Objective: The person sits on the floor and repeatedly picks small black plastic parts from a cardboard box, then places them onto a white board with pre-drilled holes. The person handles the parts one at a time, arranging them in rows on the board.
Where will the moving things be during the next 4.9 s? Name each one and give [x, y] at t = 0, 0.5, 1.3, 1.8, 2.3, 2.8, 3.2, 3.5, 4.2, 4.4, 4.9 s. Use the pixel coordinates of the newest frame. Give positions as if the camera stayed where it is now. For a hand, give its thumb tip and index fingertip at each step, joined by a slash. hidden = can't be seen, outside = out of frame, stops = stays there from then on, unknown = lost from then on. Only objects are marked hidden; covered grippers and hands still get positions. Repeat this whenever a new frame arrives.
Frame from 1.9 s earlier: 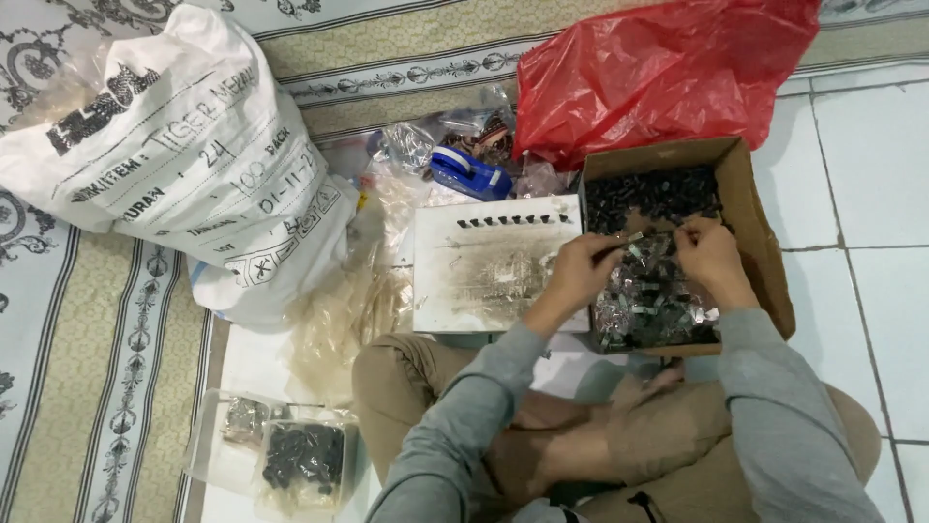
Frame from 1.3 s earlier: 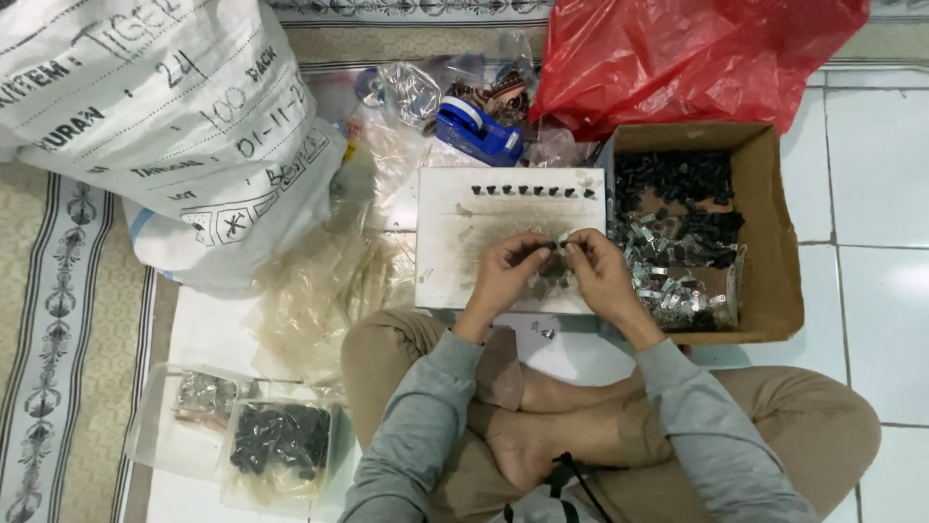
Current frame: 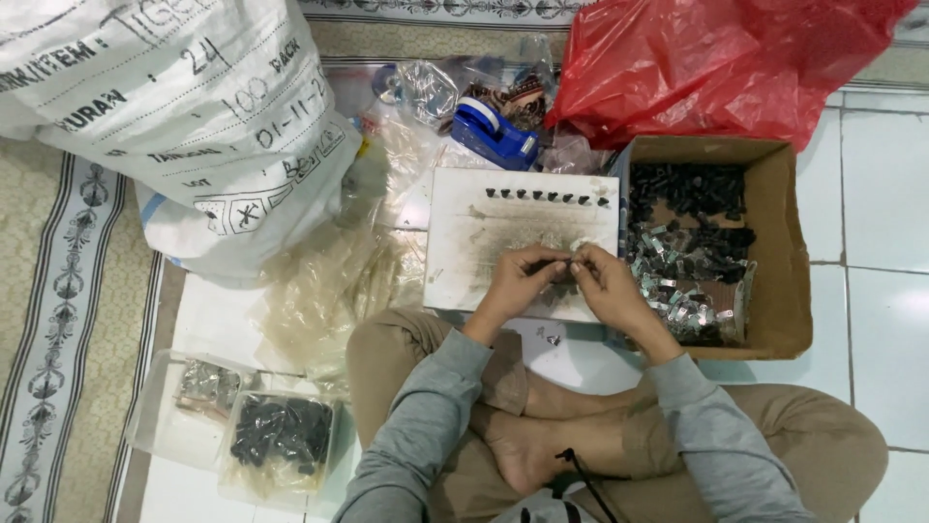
small black plastic part: [570, 259] [571, 255] [488, 198] [505, 204] [516, 207] [511, 215] [518, 221] [521, 219] [504, 208] [488, 192] [489, 192]
left hand: [565, 261]/[570, 250] [570, 256]/[572, 247] [487, 209]/[492, 196] [497, 210]/[498, 193] [505, 213]/[506, 198] [508, 215]/[508, 205] [515, 223]/[515, 211] [516, 222]/[518, 209] [493, 211]/[495, 197] [458, 223]/[451, 194] [473, 223]/[465, 195]
right hand: [575, 263]/[570, 266] [577, 258]/[571, 258] [495, 204]/[492, 196] [516, 209]/[518, 198] [527, 208]/[532, 197] [521, 215]/[517, 210] [525, 224]/[520, 218] [526, 226]/[523, 217] [512, 215]/[515, 206] [495, 191]/[493, 181] [493, 191]/[491, 186]

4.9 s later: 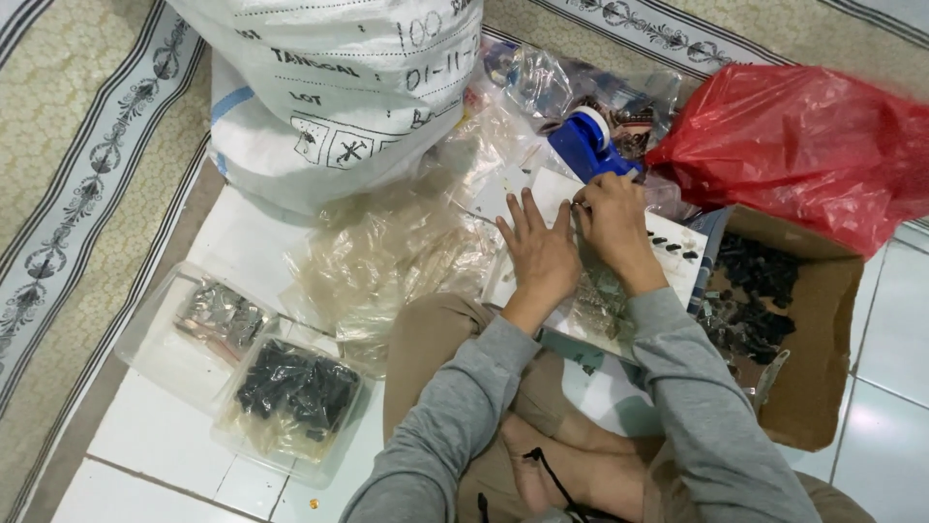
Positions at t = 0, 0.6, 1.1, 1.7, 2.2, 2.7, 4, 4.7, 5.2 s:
left hand: [567, 236]/[565, 205] [567, 230]/[565, 201] [562, 238]/[560, 205] [569, 269]/[564, 244] [615, 325]/[621, 307] [725, 345]/[728, 327] [732, 339]/[724, 334] [720, 324]/[720, 322] [701, 312]/[698, 304]
right hand: [578, 208]/[579, 203] [577, 212]/[580, 195] [635, 346]/[632, 341] [626, 361]/[628, 354] [636, 381]/[634, 364] [748, 368]/[741, 358] [744, 345]/[734, 339] [754, 333]/[751, 326] [775, 328]/[775, 318]

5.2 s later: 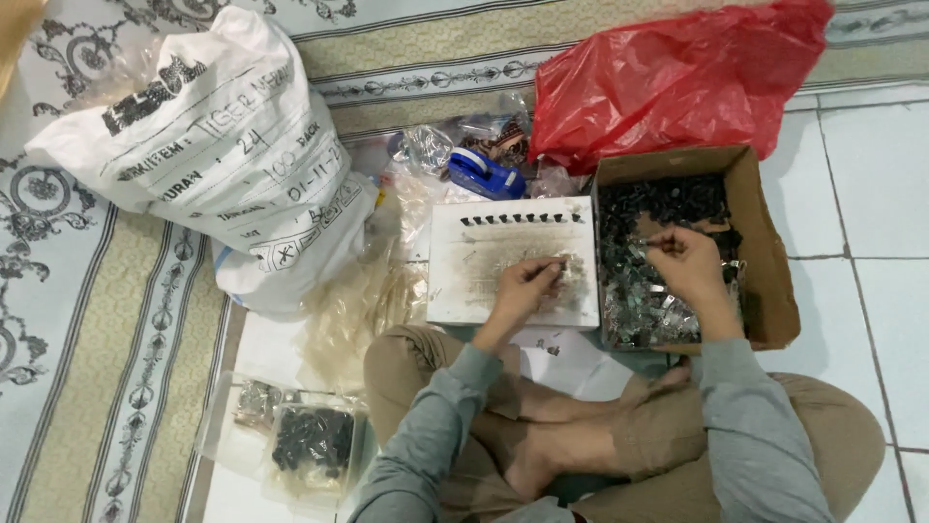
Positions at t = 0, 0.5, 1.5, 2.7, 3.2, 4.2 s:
small black plastic part: [557, 264] [504, 259] [510, 259] [462, 228] stops
left hand: [556, 266]/[559, 260] [502, 262]/[505, 255] [509, 261]/[512, 253] [451, 256]/[444, 233] [451, 255]/[447, 233] [485, 279]/[481, 260]
right hand: [650, 252]/[650, 243] [525, 257]/[523, 250] [515, 259]/[509, 255] [469, 229]/[463, 224] [473, 233]/[464, 223] [720, 322]/[728, 317]

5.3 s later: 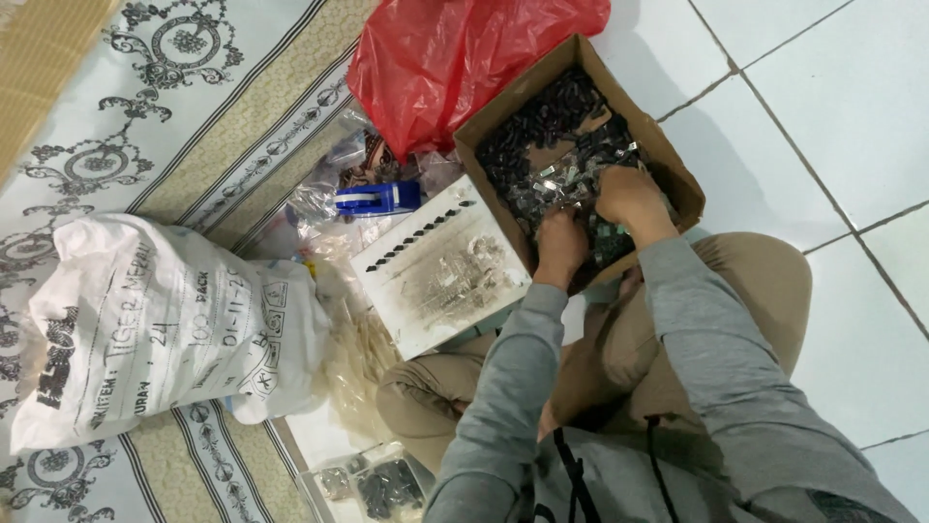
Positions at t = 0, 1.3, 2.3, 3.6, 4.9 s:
small black plastic part: hidden hidden [478, 355] [487, 356] [468, 224]
left hand: [576, 224]/[576, 215] [573, 218]/[575, 215] [477, 359]/[477, 345] [485, 357]/[483, 344] [464, 281]/[446, 250]
right hand: [601, 200]/[608, 201] [574, 202]/[605, 199] [481, 351]/[482, 353] [485, 358]/[487, 350] [471, 226]/[469, 223]

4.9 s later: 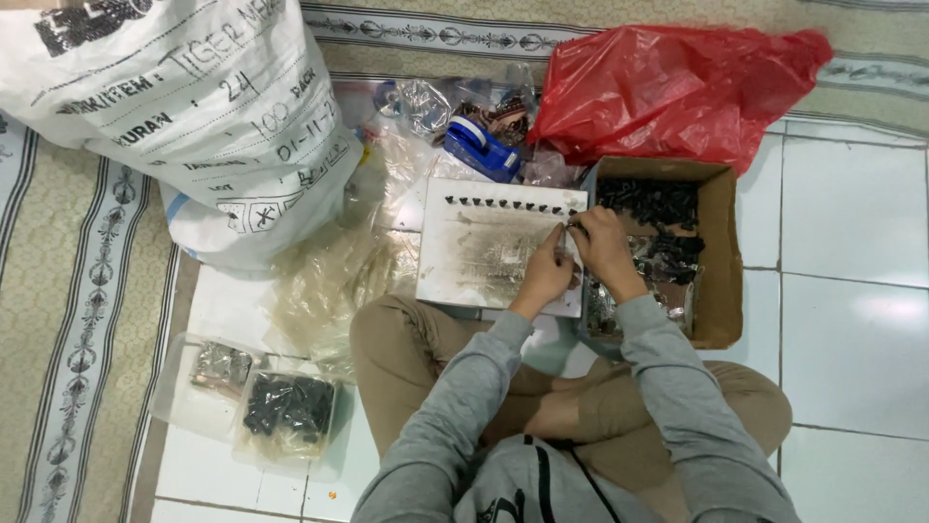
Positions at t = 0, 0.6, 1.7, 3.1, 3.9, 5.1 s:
small black plastic part: hidden hidden hidden [566, 306] [499, 335] [516, 342]
left hand: [575, 262]/[566, 228] [572, 262]/[560, 234] [627, 330]/[621, 322] [566, 306]/[569, 295] [496, 339]/[504, 333] [511, 348]/[515, 337]
right hand: [572, 226]/[571, 222] [606, 227]/[601, 215] [629, 262]/[625, 260] [570, 294]/[567, 293] [528, 332]/[527, 334] [523, 342]/[519, 343]

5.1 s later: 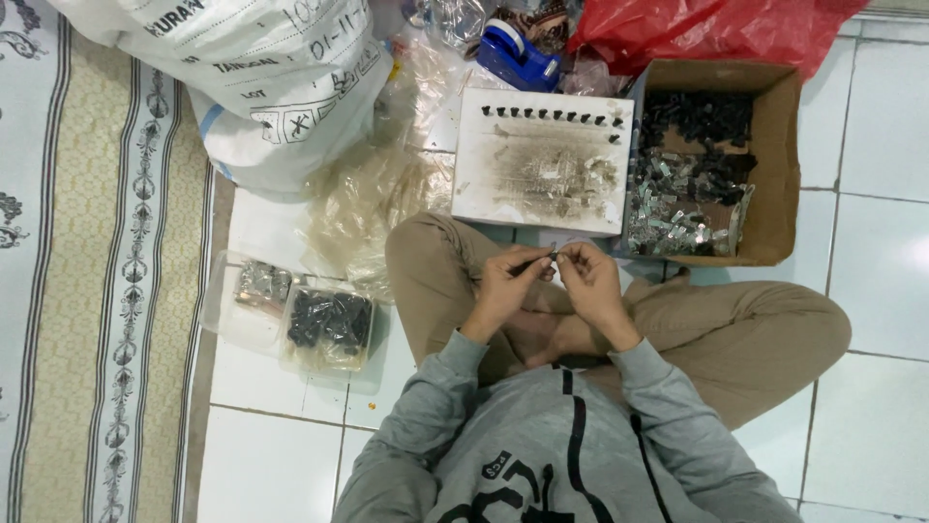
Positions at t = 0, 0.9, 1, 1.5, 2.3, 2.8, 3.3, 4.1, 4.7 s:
small black plastic part: [553, 256] [599, 195] [598, 167] [591, 135] stops
left hand: [548, 261]/[553, 250] [572, 220]/[568, 197] [583, 207]/[573, 174] [596, 177]/[582, 144] [596, 180]/[582, 153] [663, 233]/[667, 230] [659, 247]/[662, 237] [656, 214]/[650, 196] [647, 209]/[640, 211]
right hand: [560, 256]/[555, 257] [597, 199]/[597, 191] [600, 170]/[600, 163] [593, 142]/[595, 138] [611, 143]/[615, 134] [710, 209]/[724, 186] [687, 190]/[685, 191] [667, 201]/[661, 208] [673, 187]/[669, 190]

